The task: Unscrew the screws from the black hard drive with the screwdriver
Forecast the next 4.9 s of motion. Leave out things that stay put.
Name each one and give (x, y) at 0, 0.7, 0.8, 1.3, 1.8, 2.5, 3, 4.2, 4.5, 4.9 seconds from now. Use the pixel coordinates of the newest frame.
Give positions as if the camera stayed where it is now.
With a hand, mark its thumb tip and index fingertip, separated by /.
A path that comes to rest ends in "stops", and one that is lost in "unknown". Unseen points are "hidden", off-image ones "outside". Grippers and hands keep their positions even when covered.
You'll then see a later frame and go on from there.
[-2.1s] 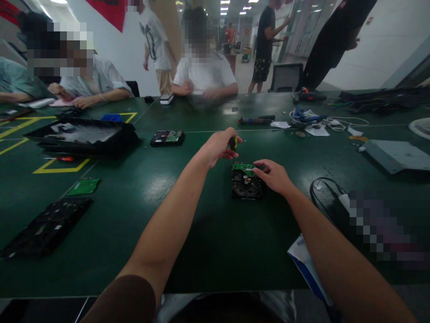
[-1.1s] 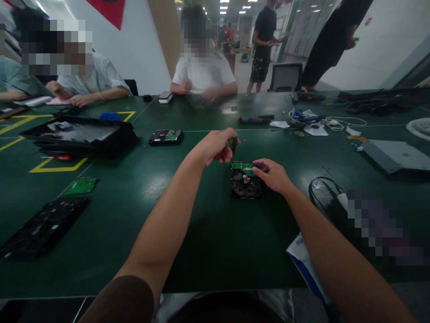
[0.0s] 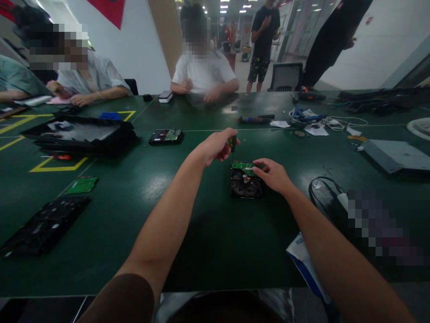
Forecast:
left hand: (236, 131)/(240, 143) (241, 132)/(243, 146) (243, 132)/(243, 147) (242, 133)/(238, 142) (239, 131)/(240, 141) (241, 134)/(244, 142) (242, 139)/(243, 143) (235, 131)/(238, 140) stops

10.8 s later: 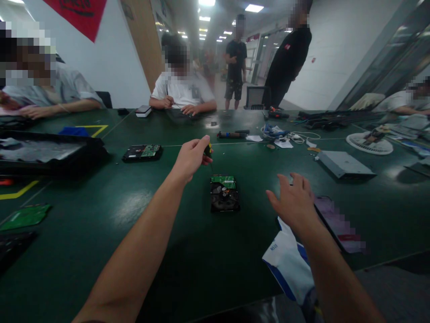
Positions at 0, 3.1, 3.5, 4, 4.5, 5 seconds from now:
black and yellow screwdriver: (209, 153) (240, 176) (237, 180) (232, 186) (224, 194) (252, 173)
black hard drive with mounted green board: (224, 194) (225, 193) (223, 195) (218, 203) (209, 215) (208, 217)
black drive with protruding green board: (12, 249) hidden (90, 210) (163, 186) (199, 175) (213, 177)
right hand: (269, 188)/(277, 174) (233, 177)/(231, 171) (228, 183)/(229, 174) (223, 196)/(223, 182) (213, 208)/(215, 192) (245, 172)/(249, 169)

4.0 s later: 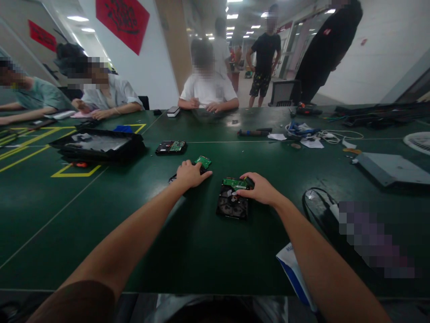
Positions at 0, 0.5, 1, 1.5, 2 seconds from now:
black and yellow screwdriver: (249, 183) (240, 190) (272, 173) (265, 172) (269, 171)
black hard drive with mounted green board: (234, 198) (225, 208) (224, 210) (224, 210) (224, 206)
black drive with protruding green board: (186, 177) (218, 170) (231, 173) (235, 176) (235, 177)
left hand: (212, 171)/(200, 166) (243, 170)/(230, 160) (252, 186)/(248, 167) (233, 177)/(235, 171) (241, 211)/(227, 185)
right hand: (239, 191)/(241, 179) (229, 202)/(232, 187) (263, 171)/(269, 168) (259, 172)/(264, 173) (262, 171)/(263, 171)

